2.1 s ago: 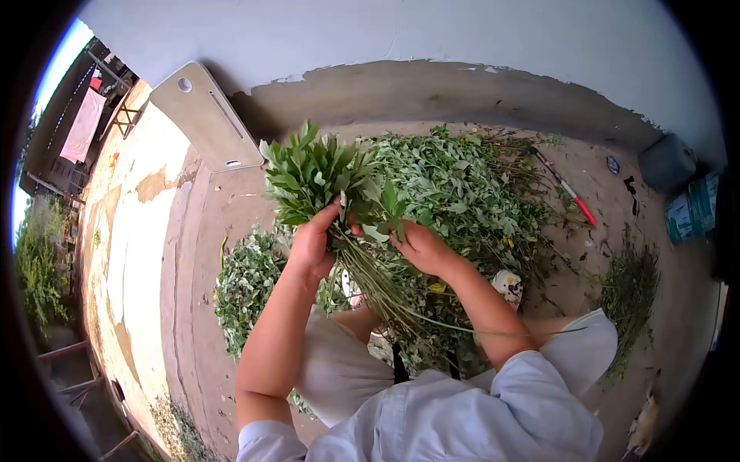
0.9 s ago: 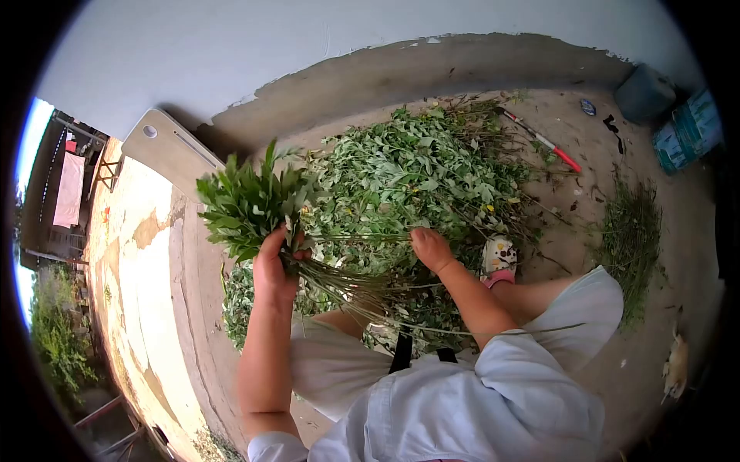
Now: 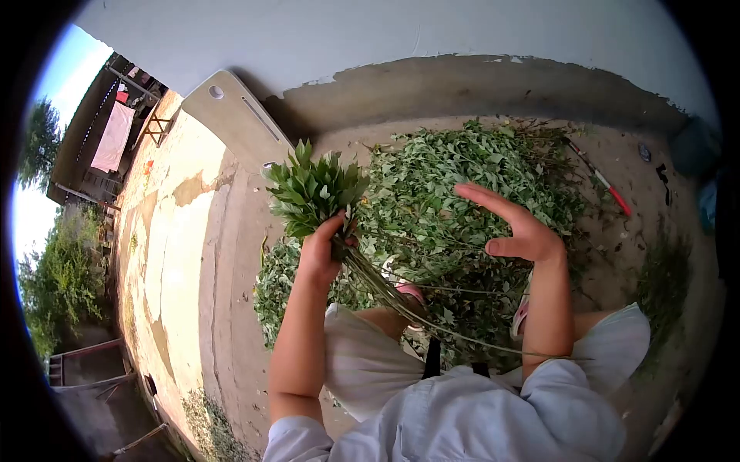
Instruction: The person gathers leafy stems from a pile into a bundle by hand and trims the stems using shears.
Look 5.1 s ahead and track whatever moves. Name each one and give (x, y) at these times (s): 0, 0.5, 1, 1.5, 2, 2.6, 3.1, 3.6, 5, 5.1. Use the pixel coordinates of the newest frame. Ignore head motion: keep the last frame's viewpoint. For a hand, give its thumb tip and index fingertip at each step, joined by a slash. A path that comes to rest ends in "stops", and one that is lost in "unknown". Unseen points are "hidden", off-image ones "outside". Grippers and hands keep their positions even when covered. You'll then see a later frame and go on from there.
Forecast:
bundle of leafy stems: (326, 215) (334, 216) (283, 240) (287, 241) (289, 235) (288, 234) (289, 237) (310, 221) (358, 208) (357, 206)
left hand: (338, 213)/(343, 210) (355, 218)/(360, 210) (268, 255)/(286, 244) (265, 252)/(290, 250) (278, 245)/(296, 247) (280, 247)/(297, 244) (280, 249)/(295, 243) (310, 231)/(320, 228) (373, 209)/(383, 212) (370, 208)/(381, 210)
right hand: (472, 255)/(458, 188) (376, 252)/(379, 245) (522, 255)/(527, 249) (456, 260)/(457, 255) (482, 206)/(490, 215) (467, 235)/(464, 225) (493, 289)/(485, 289) (486, 285)/(484, 276) (404, 253)/(397, 219) (403, 236)/(402, 233)

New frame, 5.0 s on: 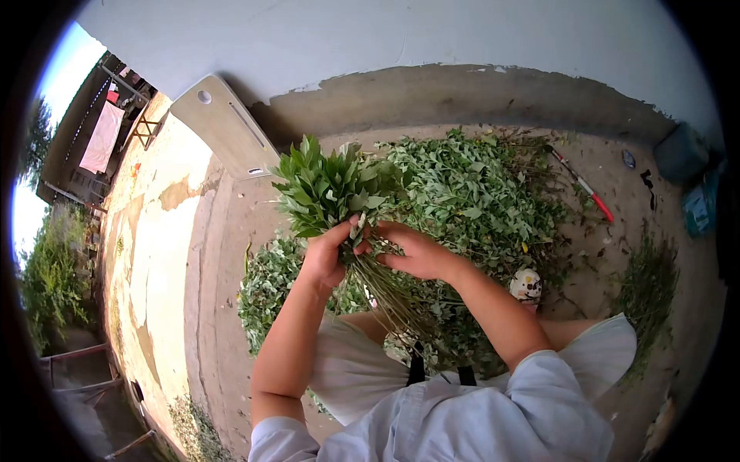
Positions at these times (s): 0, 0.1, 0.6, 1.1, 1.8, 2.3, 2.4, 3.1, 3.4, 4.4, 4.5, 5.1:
bundle of leafy stems: (338, 215) (336, 212) (314, 211) (308, 213) (289, 216) (298, 208) (305, 204) (282, 230) (295, 214) (297, 214) (298, 212) (292, 208)
thin sprig with pale leaves: hidden hidden hidden hidden (578, 182) (491, 129) (368, 178) hidden hidden hidden hidden hidden
left hand: (352, 216)/(361, 219) (349, 214)/(359, 217) (334, 211)/(338, 208) (327, 210)/(327, 206) (305, 211)/(302, 207) (317, 202)/(315, 202) (327, 198)/(325, 196) (278, 231)/(289, 235) (291, 222)/(305, 221) (296, 220)/(309, 219) stops
right hand: (383, 258)/(375, 225) (382, 242)/(381, 239) (351, 262)/(354, 223) (439, 219)/(474, 181) (568, 201)/(556, 207) (502, 165)/(491, 176) (401, 205)/(402, 206) (467, 239)/(473, 249) (483, 234)/(488, 236) (487, 264)/(485, 265) (481, 272)/(484, 273) (435, 240)/(438, 233)

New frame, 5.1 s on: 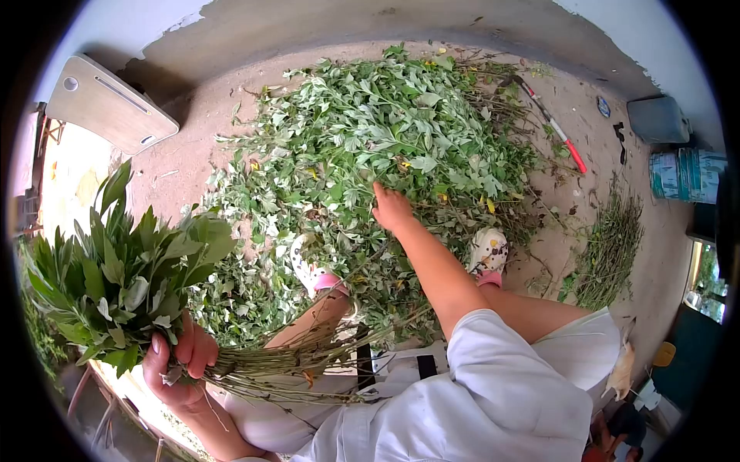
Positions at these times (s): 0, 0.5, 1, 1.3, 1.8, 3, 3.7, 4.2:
bundle of leafy stems: (139, 314) (142, 313) (143, 307) (144, 308) (140, 302) (191, 297) (161, 326) (168, 321)
left hand: (149, 336)/(173, 307) (149, 337)/(171, 305) (151, 331)/(175, 298) (151, 333)/(175, 303) (151, 332)/(178, 302) (235, 316)/(234, 288) (177, 330)/(189, 312) (182, 325)/(195, 311)
right hand: (375, 203)/(379, 192) (387, 213)/(390, 210) (397, 212)/(399, 209) (450, 213)/(451, 213) (350, 193)/(368, 194) (272, 292)/(263, 275) (442, 232)/(428, 184) (364, 275)/(355, 274)

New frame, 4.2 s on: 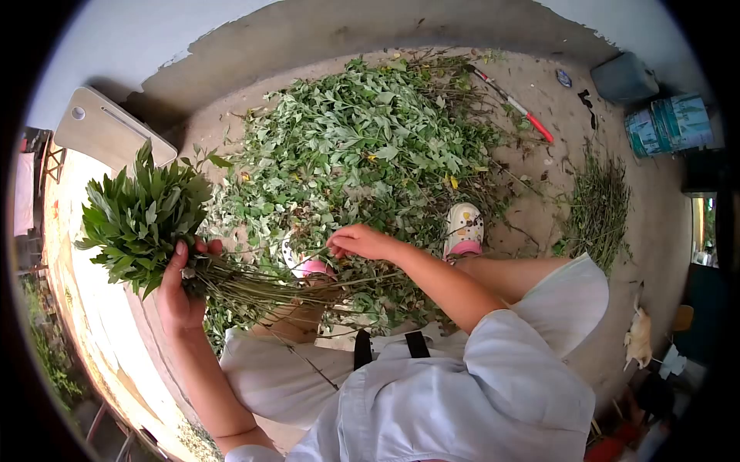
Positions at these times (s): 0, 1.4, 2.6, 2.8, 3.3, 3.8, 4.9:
bundle of leafy stems: (169, 243) (144, 264) (156, 240) (156, 241) (151, 242) (159, 231) (191, 208)
left hand: (178, 244)/(189, 238) (141, 288)/(164, 268) (161, 260)/(184, 253) (165, 262)/(184, 247) (168, 265)/(184, 246) (180, 249)/(191, 236) (215, 211)/(220, 205)
right hand: (336, 242)/(330, 245) (424, 129)/(428, 128) (383, 134)/(386, 130) (377, 108)/(381, 103) (362, 185)/(364, 184) (360, 153)/(368, 151) (386, 152)/(393, 137)

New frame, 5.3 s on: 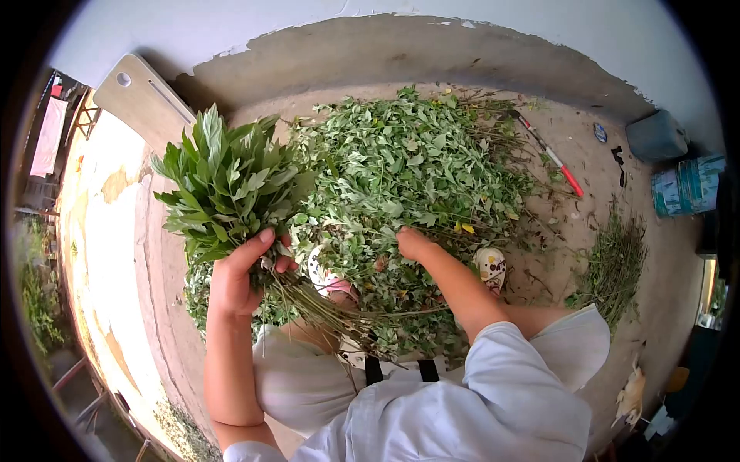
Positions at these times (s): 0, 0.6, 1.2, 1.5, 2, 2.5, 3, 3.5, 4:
bundle of leafy stems: (240, 215) (229, 212) (264, 242) (275, 241) (209, 242) (204, 244) (207, 246) (202, 232) (204, 222)
leafy green stem: (379, 231) (348, 194) (338, 224) (371, 217) (269, 195) hidden hidden hidden hidden
left hand: (267, 234)/(271, 220) (258, 227)/(263, 216) (296, 271)/(301, 241) (302, 265)/(302, 242) (229, 250)/(228, 238) (218, 252)/(221, 238) (230, 269)/(222, 239) (214, 256)/(222, 245) (222, 241)/(229, 229)
right hand: (401, 246)/(402, 245) (374, 210)/(372, 198) (318, 265)/(313, 261) (327, 253)/(330, 246) (428, 219)/(413, 192) (376, 304)/(372, 308) (400, 235)/(400, 230) (378, 198)/(378, 196) (367, 193)/(368, 186)

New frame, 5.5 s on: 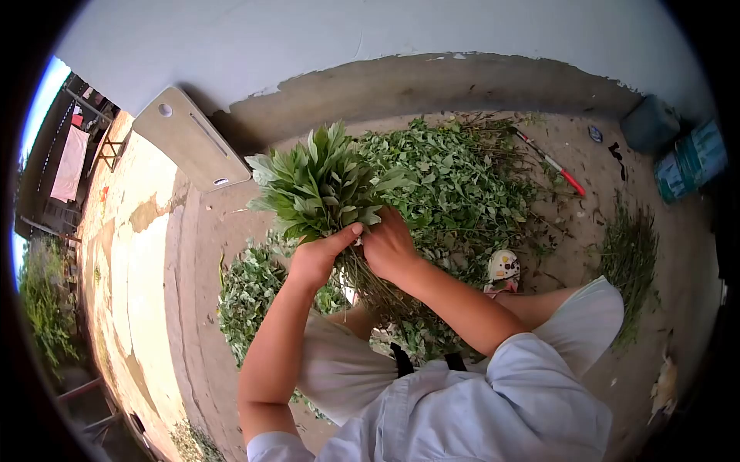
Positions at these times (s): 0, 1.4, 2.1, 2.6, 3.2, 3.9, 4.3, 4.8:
bundle of leafy stems: (331, 208) (279, 218) (270, 219) (261, 229) (263, 219) (259, 218) stops
stem with broad pale leaves: (387, 191) (359, 207) (333, 233) (312, 241) hidden hidden hidden hidden
branching leafy stem: hidden hidden hidden hidden (423, 231) (384, 190) (373, 194) (340, 190)
left hand: (352, 225)/(347, 209) (289, 223)/(292, 218) (277, 222)/(281, 222) (266, 232)/(271, 231) (272, 229)/(276, 222) (265, 229)/(271, 223) (264, 228)/(270, 222) (270, 215)/(269, 215)
right hand: (365, 234)/(357, 221) (416, 228)/(418, 217) (397, 246)/(401, 233) (459, 244)/(463, 215) (445, 235)/(440, 228) (402, 202)/(411, 202) (380, 224)/(383, 208) (358, 203)/(359, 195)

